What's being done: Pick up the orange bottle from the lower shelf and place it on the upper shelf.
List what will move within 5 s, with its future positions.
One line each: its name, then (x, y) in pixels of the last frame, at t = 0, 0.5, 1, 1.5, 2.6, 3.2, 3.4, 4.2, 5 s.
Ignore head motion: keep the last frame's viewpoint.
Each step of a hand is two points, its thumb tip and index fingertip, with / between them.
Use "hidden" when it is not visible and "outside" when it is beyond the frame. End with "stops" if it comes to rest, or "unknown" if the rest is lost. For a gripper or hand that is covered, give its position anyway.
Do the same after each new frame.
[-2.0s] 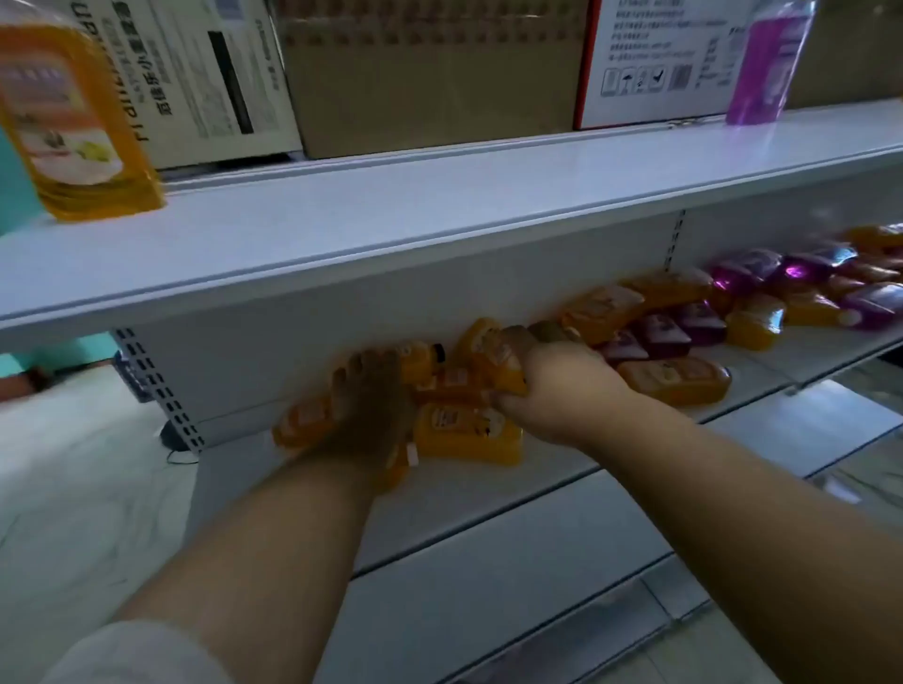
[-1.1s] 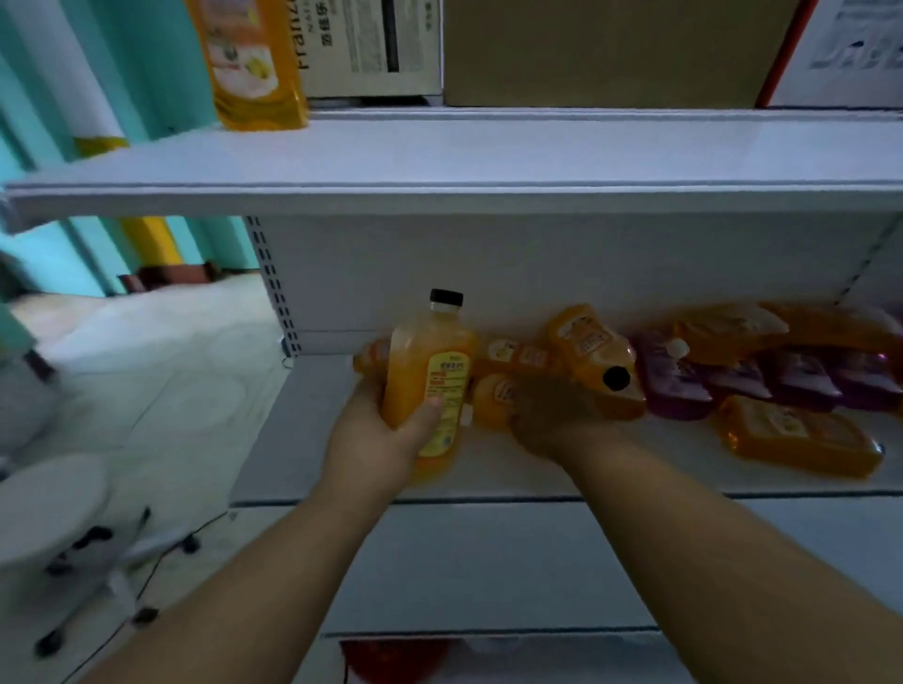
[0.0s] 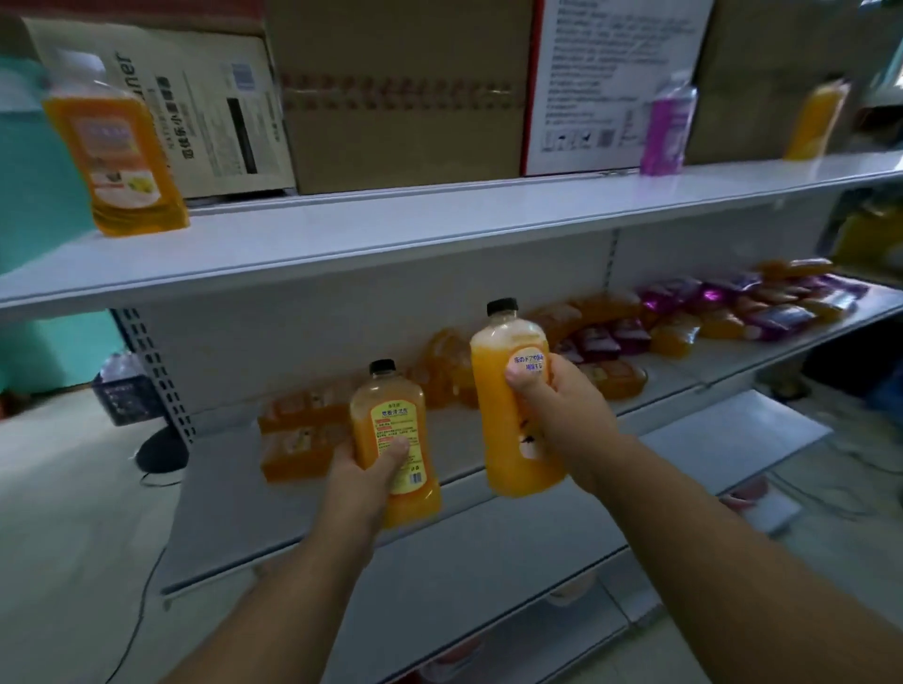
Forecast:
orange bottle with black cap: (394, 447) (663, 386) outside outside (898, 122) (886, 124) (866, 124) (844, 123) (844, 123)
orange bottle with black cap: (516, 402) outside outside outside outside outside outside outside (866, 122)
left hand: (408, 434)/(384, 433) (705, 388)/(655, 375) outside outside outside (898, 132)/outside (878, 134)/(895, 77) (858, 129)/(870, 77) (896, 158)/(860, 162)
right hand: (506, 364)/(512, 365) outside/(902, 267) outside outside outside outside outside outside (852, 129)/(876, 82)

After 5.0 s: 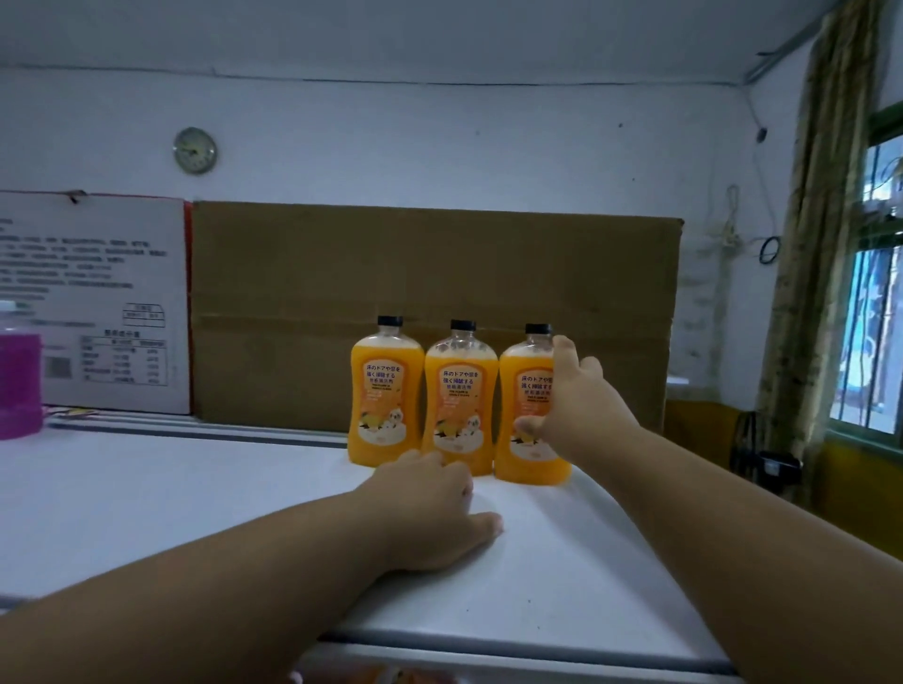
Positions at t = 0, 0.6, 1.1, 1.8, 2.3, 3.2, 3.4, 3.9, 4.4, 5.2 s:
orange bottle with black cap: hidden hidden hidden outside outside outside outside outside outside (669, 480)
left hand: (504, 518)/(472, 496) (509, 507)/(489, 475) (371, 626)/(377, 545) outside outside outside outside outside outside (702, 500)/(592, 390)
right hand: (511, 417)/(553, 334) (503, 401)/(552, 316) (346, 451)/(424, 342) outside outside outside outside outside unknown

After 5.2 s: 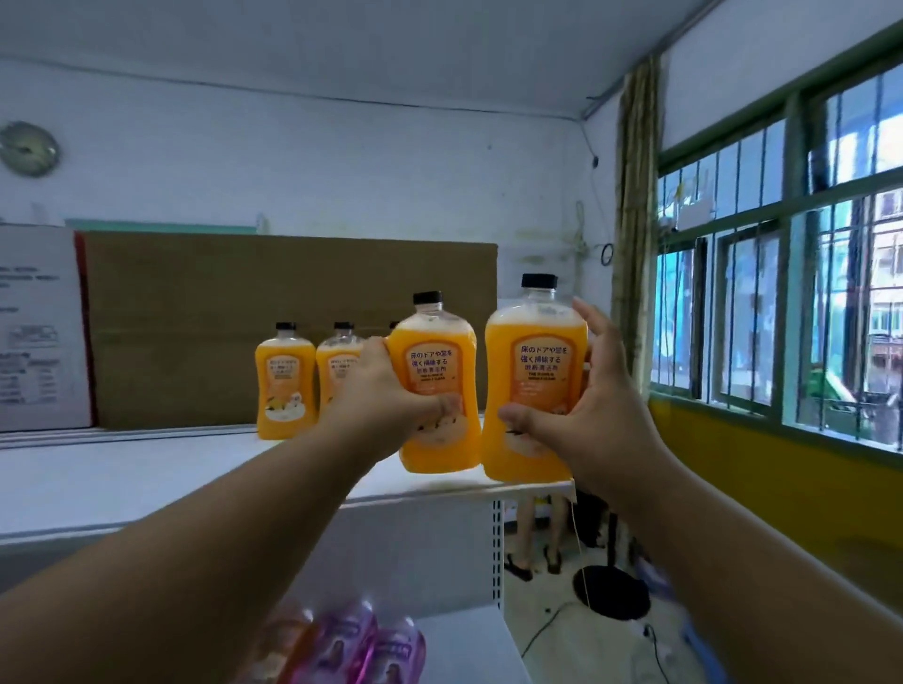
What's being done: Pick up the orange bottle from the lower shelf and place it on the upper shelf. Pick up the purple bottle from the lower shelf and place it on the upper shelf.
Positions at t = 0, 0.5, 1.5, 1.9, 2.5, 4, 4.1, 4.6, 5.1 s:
orange bottle with black cap: (435, 388) (463, 394) (450, 380) stops
orange bottle with black cap: (533, 386) (529, 389) (502, 389) (502, 389) (432, 390) (282, 389) stops
left hand: (457, 399)/(410, 353) (482, 399)/(437, 341) (462, 381)/(461, 323) (466, 379)/(460, 317) (359, 450)/(342, 425) (279, 457)/(255, 437) (277, 455)/(258, 436) (254, 487)/(238, 458) outside
right hand: (499, 416)/(572, 296) (504, 407)/(555, 322) (481, 404)/(522, 328) (484, 404)/(520, 328) (414, 403)/(436, 327) (263, 394)/(305, 330) (262, 394)/(307, 328) (247, 442)/(278, 369) (330, 665)/(348, 585)

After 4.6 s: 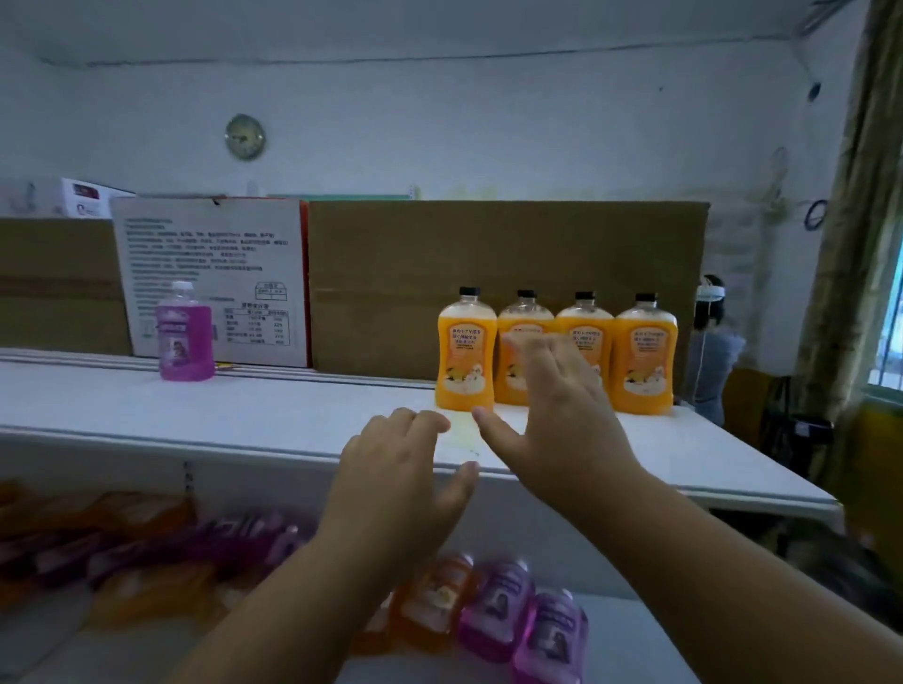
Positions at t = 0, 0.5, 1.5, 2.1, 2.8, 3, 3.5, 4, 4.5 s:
purple bottle with white cap: (495, 608) (495, 608) (504, 624) outside outside outside (79, 330) (188, 347) (205, 346)
purple bottle with white cap: (550, 639) (550, 639) (550, 639) outside (128, 670) outside (123, 314) (186, 340) (219, 356)
left hand: (481, 456)/(454, 422) outside/(502, 655) (506, 598)/(483, 591) outside outside outside (68, 315)/(46, 262) (183, 337)/(172, 296) (191, 364)/(198, 292)
right hand: (472, 410)/(502, 340) (553, 649)/(562, 570) (568, 634)/(581, 602) outside/(551, 606) outside/(181, 535) outside/(57, 421) (66, 334)/(133, 231) (149, 347)/(187, 282) (191, 370)/(211, 297)

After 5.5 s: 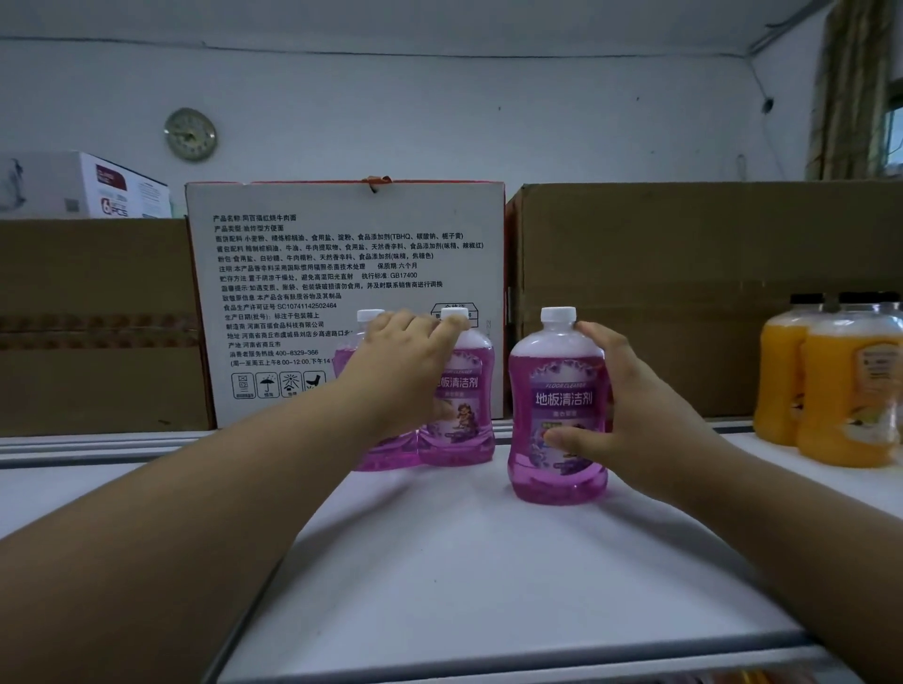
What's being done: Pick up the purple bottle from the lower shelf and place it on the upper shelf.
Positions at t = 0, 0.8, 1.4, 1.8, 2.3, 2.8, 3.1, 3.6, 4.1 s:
purple bottle with white cap: (559, 409) (536, 390) (534, 388) (524, 389) stops
left hand: (461, 413)/(462, 314) (549, 516)/(502, 476) (549, 513)/(504, 487) (561, 526)/(525, 480) outside outside outside outside outside
right hand: (542, 439)/(569, 325) (532, 422)/(551, 317) (527, 425)/(559, 310) (565, 439)/(612, 306) unknown

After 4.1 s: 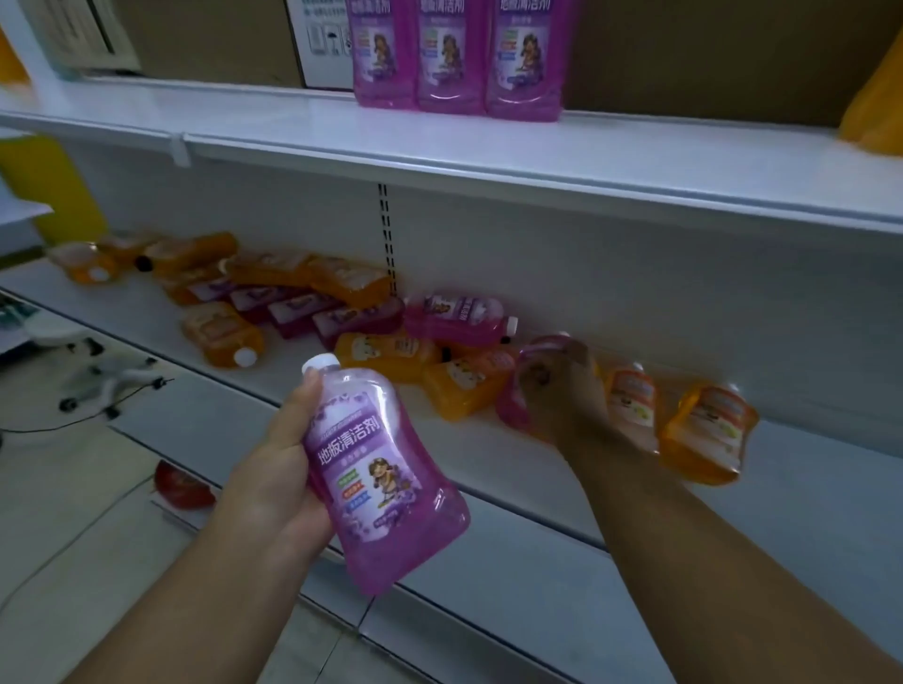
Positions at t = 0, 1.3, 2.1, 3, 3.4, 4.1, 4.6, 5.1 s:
purple bottle with white cap: (378, 472) outside outside (634, 4) (623, 12) stops
purple bottle with white cap: (536, 384) hidden outside (755, 26) (754, 26) (743, 20) (734, 22) outside
left hand: (327, 375)/(356, 382) outside outside (666, 8)/outside (638, 9)/outside (638, 140)/(623, 117) (631, 141)/(604, 142) (709, 150)/(690, 127)

